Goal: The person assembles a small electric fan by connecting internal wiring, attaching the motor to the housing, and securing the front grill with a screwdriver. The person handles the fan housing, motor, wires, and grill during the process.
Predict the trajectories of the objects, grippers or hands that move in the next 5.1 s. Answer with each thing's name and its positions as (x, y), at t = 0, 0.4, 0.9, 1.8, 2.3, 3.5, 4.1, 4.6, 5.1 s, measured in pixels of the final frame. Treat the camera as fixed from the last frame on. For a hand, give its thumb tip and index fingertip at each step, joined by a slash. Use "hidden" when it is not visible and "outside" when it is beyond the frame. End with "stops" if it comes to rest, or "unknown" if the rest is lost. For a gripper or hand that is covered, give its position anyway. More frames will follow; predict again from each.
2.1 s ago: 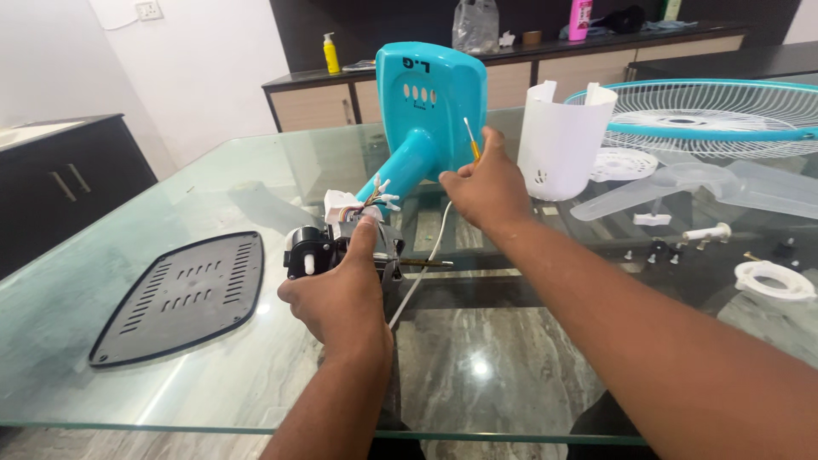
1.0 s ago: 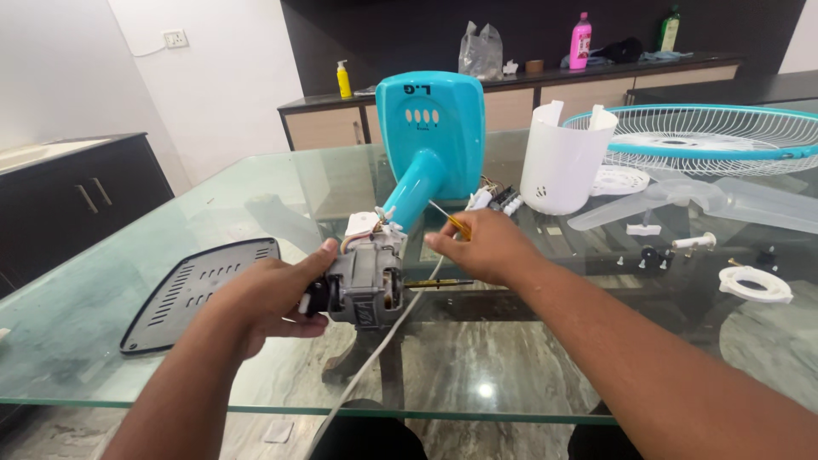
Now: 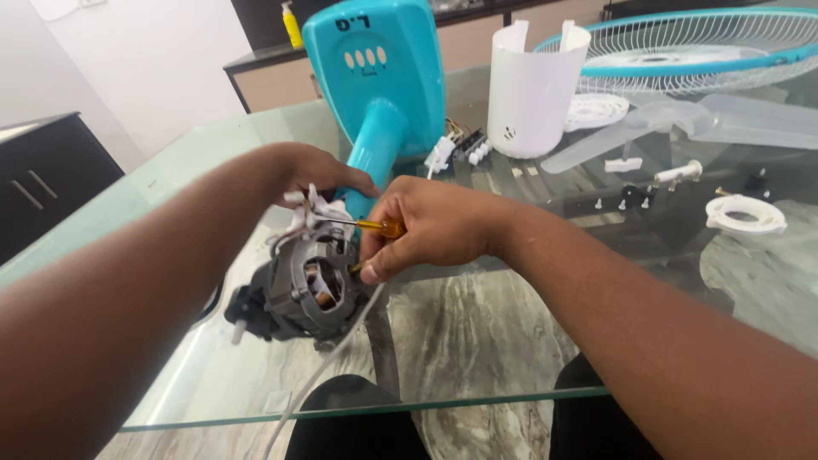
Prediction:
teal fan base with neck: (378, 87) (411, 75) (378, 80) (336, 87) (335, 94) (339, 81) (337, 85) (330, 79) (330, 83)
grey metal fan motor: (304, 287) (315, 282) (321, 274) (321, 278) (326, 273) (362, 252) (362, 261) (355, 253) (363, 254)
yellow-handled screwdriver: (377, 226) (388, 209) (397, 202) (394, 203) (397, 197) (407, 219) (398, 256) (391, 258) (395, 252)
left hand: (370, 194)/(349, 203) (361, 174)/(342, 183) (343, 153)/(329, 172) (329, 130)/(319, 159) (342, 159)/(320, 185) (328, 174)/(342, 195) (327, 165)/(344, 188) (311, 158)/(333, 167) (331, 161)/(345, 171)
right hand: (369, 281)/(377, 279) (380, 263)/(392, 263) (389, 255)/(399, 256) (385, 256)/(396, 259) (391, 256)/(399, 248) (388, 304)/(346, 195) (378, 326)/(349, 210) (376, 321)/(349, 211) (381, 314)/(361, 211)

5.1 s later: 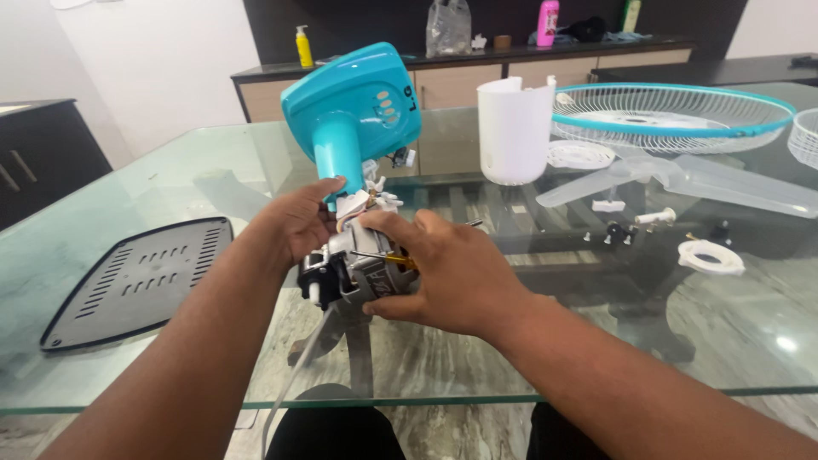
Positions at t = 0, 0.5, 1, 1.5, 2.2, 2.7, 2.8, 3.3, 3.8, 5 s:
teal fan base with neck: (350, 112) (352, 110) (368, 108) (348, 110) (339, 115) (364, 107) (367, 103) (389, 91) (410, 83) (417, 92)
grey metal fan motor: (362, 263) (356, 260) (354, 258) (367, 246) (380, 232) (389, 225) (392, 221) (410, 195) (433, 172) (431, 183)
yellow-handled screwdriver: (395, 259) (395, 258) (390, 254) (402, 239) (422, 219) (423, 221) (426, 219) (455, 201) (476, 179) (488, 182)
left hand: (341, 179)/(351, 190) (321, 152)/(354, 181) (359, 140)/(372, 162) (355, 148)/(370, 163) (341, 183)/(353, 202) (347, 160)/(372, 186) (347, 155)/(371, 181) (353, 118)/(394, 140) (385, 129)/(435, 141) (428, 161)/(433, 152)
right hand: (376, 314)/(370, 221) (369, 313)/(365, 220) (368, 307)/(368, 214) (380, 299)/(383, 203) (392, 290)/(409, 182) (388, 283)/(417, 191) (389, 279)/(424, 188) (392, 240)/(447, 176) (409, 193)/(469, 188) (451, 161)/(463, 200)

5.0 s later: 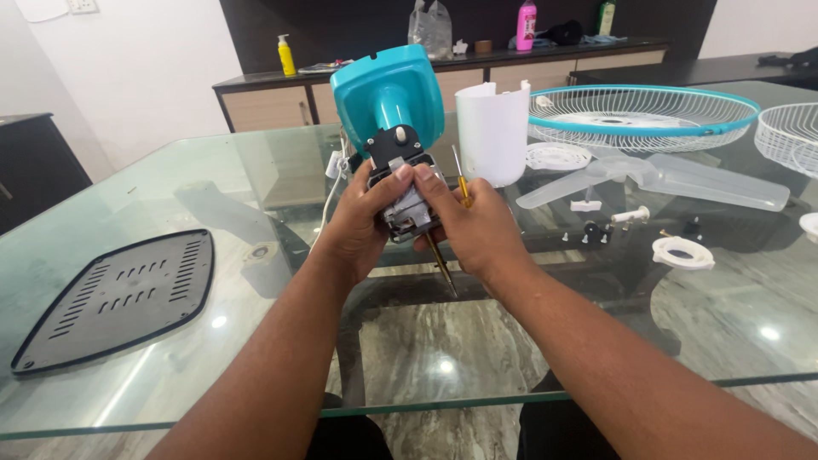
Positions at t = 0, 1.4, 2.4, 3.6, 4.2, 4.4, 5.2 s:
teal fan base with neck: (387, 100) (348, 111) (319, 115) (303, 121) stops
yellow-handled screwdriver: (463, 187) hidden (410, 115) (380, 121) stops
left hand: (402, 168)/(407, 158) (401, 169)/(407, 155) (401, 179)/(377, 142) (399, 182)/(363, 135) stops
right hand: (424, 168)/(439, 204) (450, 159)/(430, 205) (383, 125)/(398, 124) (354, 133)/(371, 127) (358, 135)/(374, 129) stops

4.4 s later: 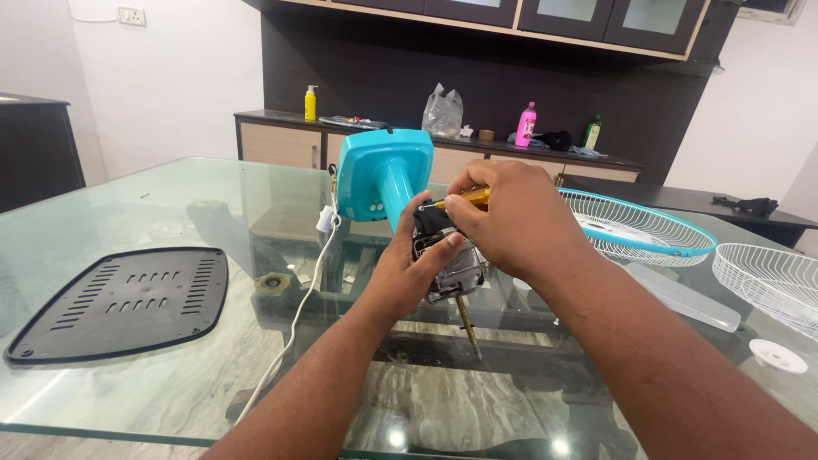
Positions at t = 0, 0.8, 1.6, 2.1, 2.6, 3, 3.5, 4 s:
yellow-handled screwdriver: (465, 198) (466, 199) (466, 194) (458, 188) (450, 192) (464, 195) (465, 195) (437, 201)
right hand: (451, 203)/(459, 200) (453, 203)/(459, 200) (453, 201)/(459, 198) (452, 185)/(477, 206) (440, 208)/(456, 198) (448, 199)/(467, 194) (447, 198)/(472, 214) (448, 188)/(475, 215)

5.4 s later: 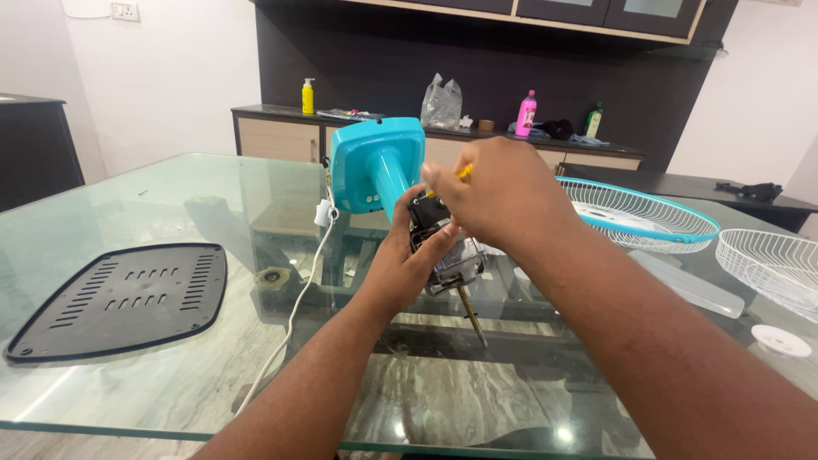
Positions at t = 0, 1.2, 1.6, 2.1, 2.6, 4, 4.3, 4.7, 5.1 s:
teal fan base with neck: (378, 166) (377, 163) (377, 161) (377, 162) (374, 163) (390, 163) stops
yellow-handled screwdriver: (458, 176) (459, 181) (458, 178) (460, 181) (423, 155) (586, 257) (557, 274) (540, 270) (533, 276)
right hand: (430, 174)/(461, 193) (429, 185)/(456, 184) (446, 193)/(450, 183) (456, 202)/(454, 187) (421, 200)/(422, 191) (564, 259)/(564, 245) (542, 288)/(539, 275) (533, 301)/(533, 296) (532, 310)/(532, 304)

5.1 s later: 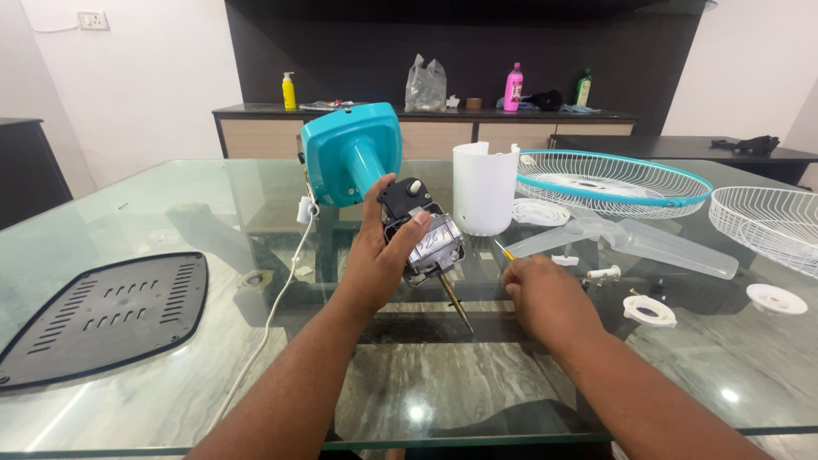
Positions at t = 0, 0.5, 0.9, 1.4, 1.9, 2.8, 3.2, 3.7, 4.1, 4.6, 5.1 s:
yellow-handled screwdriver: (509, 256) (513, 256) (514, 255) (541, 235) (480, 186) (466, 181) (455, 167) (451, 174) (447, 173) (439, 182) (436, 187)
left hand: (420, 219)/(395, 178) (419, 219)/(392, 177) (419, 219)/(392, 177) (420, 218)/(392, 174) (420, 218)/(391, 174) (418, 217)/(389, 174) (432, 235)/(390, 175) stops
right hand: (510, 290)/(510, 284) (514, 290)/(512, 277) (514, 290)/(513, 277) (533, 259)/(529, 243) (469, 189)/(469, 189) (458, 169)/(466, 194) (441, 168)/(464, 187) (432, 166)/(458, 201) (443, 181)/(451, 174) (444, 180)/(450, 184) (444, 173)/(462, 202)

